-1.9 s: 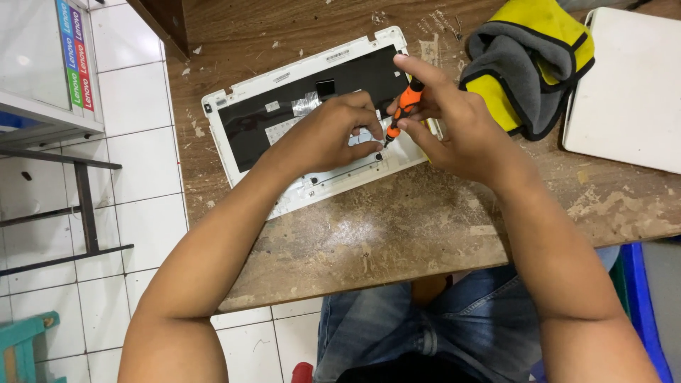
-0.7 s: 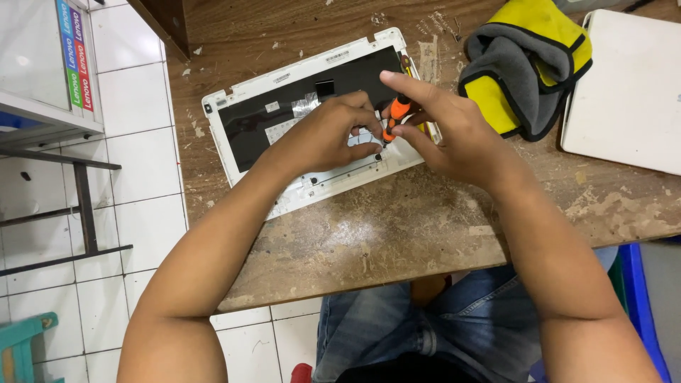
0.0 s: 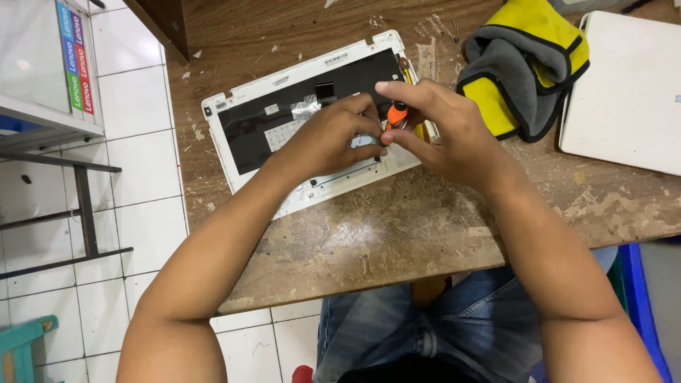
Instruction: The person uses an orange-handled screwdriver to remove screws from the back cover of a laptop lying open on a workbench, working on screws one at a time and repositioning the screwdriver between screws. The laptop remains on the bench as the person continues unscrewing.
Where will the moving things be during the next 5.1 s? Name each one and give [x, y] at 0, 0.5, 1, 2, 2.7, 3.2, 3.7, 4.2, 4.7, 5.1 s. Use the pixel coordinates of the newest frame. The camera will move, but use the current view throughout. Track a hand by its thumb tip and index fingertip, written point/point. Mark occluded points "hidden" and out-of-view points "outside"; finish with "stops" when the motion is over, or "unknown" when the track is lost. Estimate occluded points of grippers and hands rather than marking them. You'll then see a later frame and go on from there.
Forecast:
orange and black screwdriver: [395, 119] [396, 119] [397, 122] [396, 118] [397, 121] [395, 127] [391, 137] [395, 131] stops
right hand: [383, 141]/[380, 90] [393, 135]/[384, 83] [393, 140]/[384, 89] [383, 140]/[382, 88] [382, 149]/[381, 89] [382, 151]/[377, 101] [382, 153]/[372, 118] [384, 149]/[377, 103] [383, 150]/[379, 97] [386, 155]/[377, 101]

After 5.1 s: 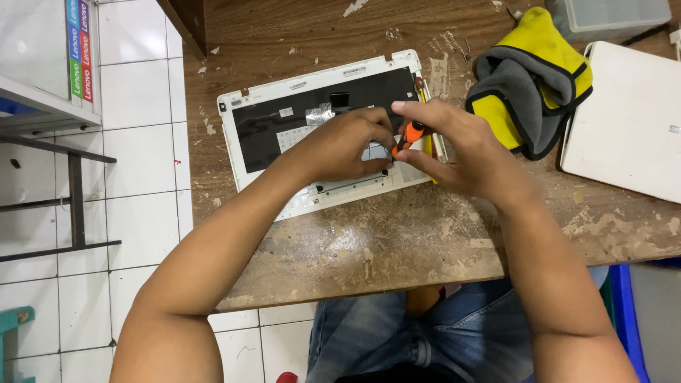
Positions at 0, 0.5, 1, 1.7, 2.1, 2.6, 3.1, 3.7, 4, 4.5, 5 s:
orange and black screwdriver: [409, 137] [407, 136] [404, 139] [404, 140] [408, 139] [405, 144] [412, 139] [421, 135] [421, 142] stops
right hand: [399, 162]/[397, 109] [396, 152]/[396, 108] [397, 153]/[394, 110] [398, 160]/[397, 108] [407, 154]/[402, 105] [400, 162]/[394, 117] [400, 152]/[396, 98] [407, 140]/[410, 98] [411, 153]/[402, 116] [416, 152]/[408, 119] [409, 149]/[398, 117]

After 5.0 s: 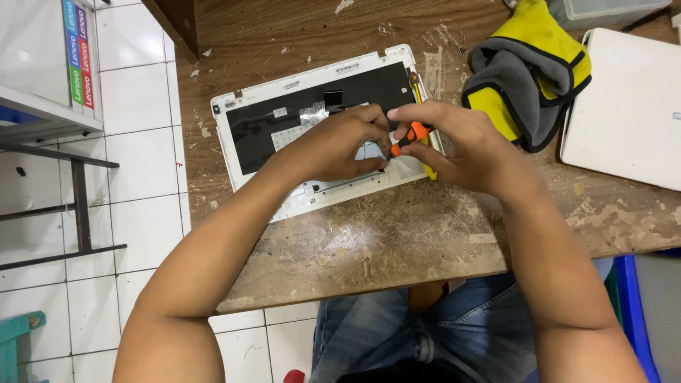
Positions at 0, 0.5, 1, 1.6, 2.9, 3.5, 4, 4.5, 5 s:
left hand: [382, 164]/[385, 160] [382, 165]/[384, 161] [384, 166]/[385, 161] [379, 170]/[384, 150] [408, 156]/[411, 121] [410, 156]/[409, 121] [405, 149]/[417, 106] [403, 150]/[415, 121] [399, 154]/[419, 101]
right hand: [402, 146]/[389, 114] [401, 144]/[394, 98] [400, 149]/[389, 109] [395, 152]/[383, 119] [399, 137]/[394, 106] [393, 142]/[394, 99] [394, 138]/[402, 86] [396, 136]/[406, 76] [397, 134]/[404, 82]

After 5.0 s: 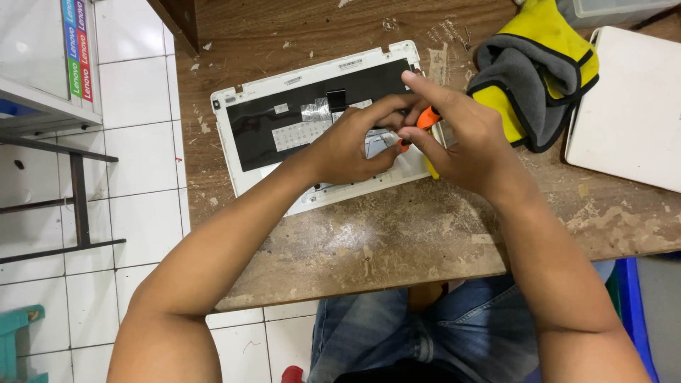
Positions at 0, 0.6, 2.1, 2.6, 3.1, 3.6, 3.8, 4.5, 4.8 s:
orange and black screwdriver: [420, 126] [407, 124] [399, 125] [402, 127] [400, 128] [397, 127] [395, 128] [394, 126] [400, 123]
left hand: [402, 153]/[424, 99] [402, 148]/[419, 91] [412, 149]/[415, 103] [409, 142]/[414, 104] [411, 137]/[412, 100] [411, 134]/[408, 102] [411, 140]/[406, 110] [408, 133]/[405, 103] [401, 126]/[412, 96]
right hand: [400, 132]/[409, 78] [405, 136]/[409, 85] [432, 114]/[428, 81] [395, 158]/[404, 136] [397, 160]/[399, 145] [397, 154]/[404, 143] [387, 151]/[403, 138] [390, 149]/[404, 143] [397, 145]/[391, 139]

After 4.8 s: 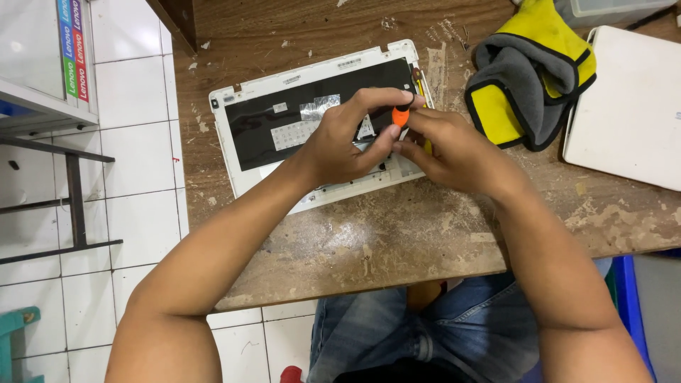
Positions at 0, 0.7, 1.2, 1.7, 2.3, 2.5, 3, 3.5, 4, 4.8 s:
left hand: [401, 124]/[411, 95] [408, 131]/[411, 104] [397, 129]/[410, 102] [407, 131]/[400, 105] [399, 127]/[394, 104] [395, 128]/[399, 102] [406, 128]/[411, 102] [405, 128]/[409, 105] [403, 130]/[410, 101] [406, 132]/[401, 105]
right hand: [396, 144]/[390, 138] [392, 154]/[400, 145] [403, 147]/[385, 134] [411, 157]/[399, 144] [407, 162]/[396, 139] [411, 162]/[401, 143] [406, 163]/[396, 147] [405, 161]/[398, 147] [400, 162]/[396, 147] [399, 165]/[394, 145]

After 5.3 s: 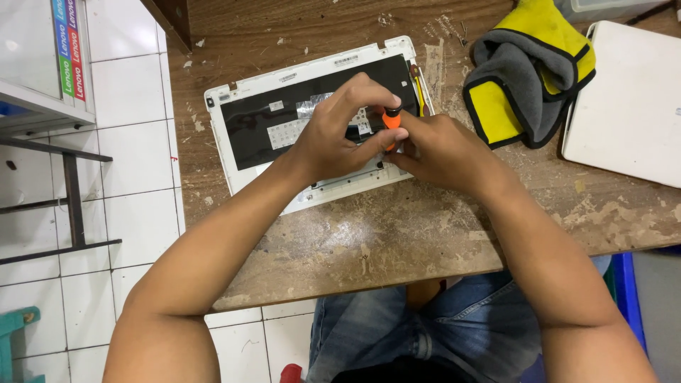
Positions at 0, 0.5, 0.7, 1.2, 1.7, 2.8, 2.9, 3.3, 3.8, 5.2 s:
orange and black screwdriver: [390, 126] [394, 123] [393, 122] [389, 120] [388, 119] [388, 111] [383, 107] [376, 104] [382, 109] [377, 97]
left hand: [402, 130]/[399, 102] [401, 126]/[404, 99] [399, 123]/[403, 98] [394, 121]/[396, 95] [393, 120]/[392, 92] [391, 114]/[376, 86] [381, 111]/[360, 86] [372, 106]/[352, 80] [387, 114]/[372, 86] [378, 97]/[360, 62]
right hand: [391, 159]/[393, 140] [394, 158]/[394, 141] [391, 158]/[392, 142] [397, 160]/[395, 146] [404, 157]/[395, 140] [409, 151]/[393, 110] [412, 140]/[392, 97] [414, 116]/[408, 77] [412, 110]/[407, 73] [406, 105]/[402, 86]

